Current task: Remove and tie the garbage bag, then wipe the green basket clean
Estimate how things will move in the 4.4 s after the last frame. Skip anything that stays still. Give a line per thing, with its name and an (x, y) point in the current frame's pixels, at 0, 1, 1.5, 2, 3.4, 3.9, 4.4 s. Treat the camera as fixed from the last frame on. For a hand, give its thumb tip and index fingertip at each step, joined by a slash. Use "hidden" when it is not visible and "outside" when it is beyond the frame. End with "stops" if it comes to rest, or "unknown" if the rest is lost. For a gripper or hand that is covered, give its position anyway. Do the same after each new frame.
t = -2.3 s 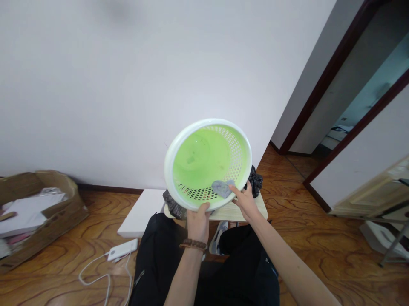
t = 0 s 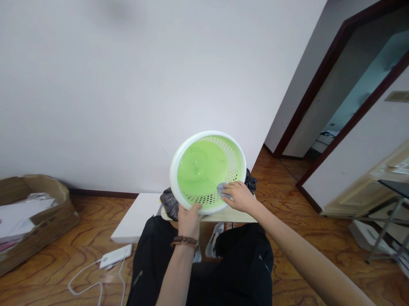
small grey wiping cloth: (222, 190) (224, 184) (225, 181) (223, 190) (213, 192) (216, 194) (220, 193)
right hand: (223, 198)/(221, 194) (229, 189)/(228, 191) (231, 186)/(227, 184) (223, 198)/(222, 194) (218, 197)/(215, 195) (219, 198)/(217, 198) (222, 200)/(221, 195)

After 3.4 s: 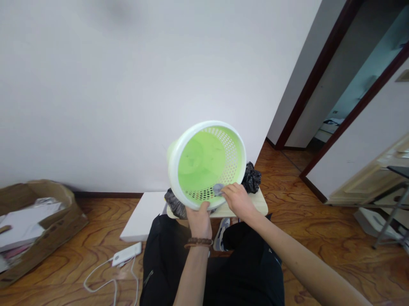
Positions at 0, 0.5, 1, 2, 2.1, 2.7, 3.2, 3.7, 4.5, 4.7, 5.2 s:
small grey wiping cloth: (219, 189) (222, 191) (227, 189) (221, 189) (229, 184) (228, 186) (212, 195) (220, 194) (225, 192) (213, 199) (217, 194)
left hand: (209, 201)/(193, 190) (212, 202)/(199, 190) (215, 205)/(203, 190) (211, 204)/(199, 189) (211, 203)/(197, 189) (213, 202)/(199, 188) stops
right hand: (224, 193)/(221, 192) (226, 195)/(224, 194) (229, 196)/(227, 191) (227, 197)/(221, 193) (234, 192)/(228, 189) (234, 192)/(227, 189) (219, 205)/(212, 200) (226, 199)/(221, 198) (231, 201)/(224, 197) (219, 208)/(212, 201) (226, 201)/(218, 196)

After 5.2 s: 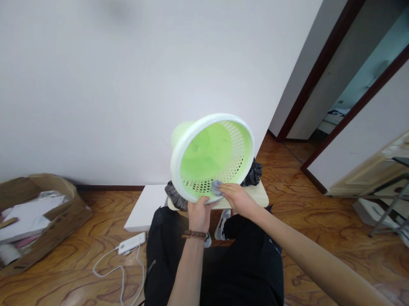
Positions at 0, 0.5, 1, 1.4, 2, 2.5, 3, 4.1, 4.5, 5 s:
small grey wiping cloth: (217, 187) (222, 185) (229, 181) (218, 187) (217, 187) (216, 186) (213, 188) (220, 183) (220, 184) (214, 188)
right hand: (225, 194)/(217, 189) (231, 192)/(223, 186) (235, 188)/(228, 183) (224, 194)/(218, 190) (223, 194)/(217, 190) (223, 192)/(216, 188) (220, 193)/(214, 190) (226, 190)/(220, 186) (226, 192)/(219, 188) (221, 194)/(214, 190)

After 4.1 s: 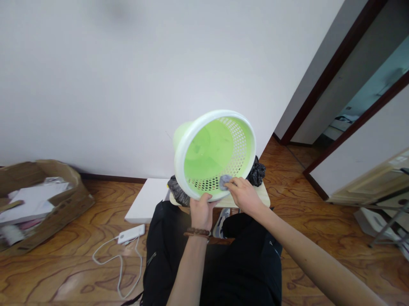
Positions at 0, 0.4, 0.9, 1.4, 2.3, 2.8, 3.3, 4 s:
small grey wiping cloth: (226, 182) (226, 182) (219, 187) (218, 186) (225, 184) (228, 180) (230, 180) (239, 172)
right hand: (232, 189)/(226, 185) (231, 191)/(225, 187) (227, 193)/(220, 188) (227, 192)/(220, 187) (229, 191)/(224, 188) (232, 189)/(221, 181) (233, 189)/(220, 183) (242, 181)/(233, 173)

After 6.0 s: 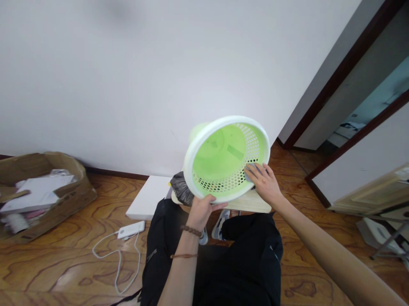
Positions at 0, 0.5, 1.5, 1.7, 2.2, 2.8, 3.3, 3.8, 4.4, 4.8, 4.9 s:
green plastic basket with white rim: (226, 157) (221, 157) (217, 153) (218, 152) (216, 155) (216, 154) (218, 154) (218, 154) (214, 154) stops
small grey wiping cloth: (248, 173) (245, 172) (229, 178) (239, 171) (224, 186) (239, 174) (240, 177) (240, 175) (240, 173) (228, 184) (239, 173)
right hand: (255, 177)/(245, 170) (252, 182)/(241, 172) (231, 189)/(225, 183) (242, 180)/(236, 176) (231, 191)/(228, 190) (240, 180)/(238, 173) (238, 183)/(239, 174) (243, 183)/(239, 178) (243, 181)/(239, 176) (234, 190)/(229, 185) (244, 180)/(238, 174)

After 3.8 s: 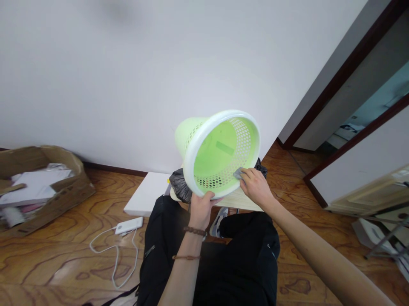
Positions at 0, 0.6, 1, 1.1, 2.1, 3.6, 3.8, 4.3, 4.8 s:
small grey wiping cloth: (239, 173) (239, 172) (226, 182) (238, 171) (230, 179) (232, 178) (225, 185) (221, 185) (228, 182)
right hand: (241, 181)/(238, 176) (242, 179)/(238, 174) (232, 189)/(227, 183) (243, 179)/(237, 173) (235, 186)/(230, 181) (235, 186)/(231, 180) (231, 191)/(226, 184) (229, 190)/(224, 184) (232, 188)/(227, 182)

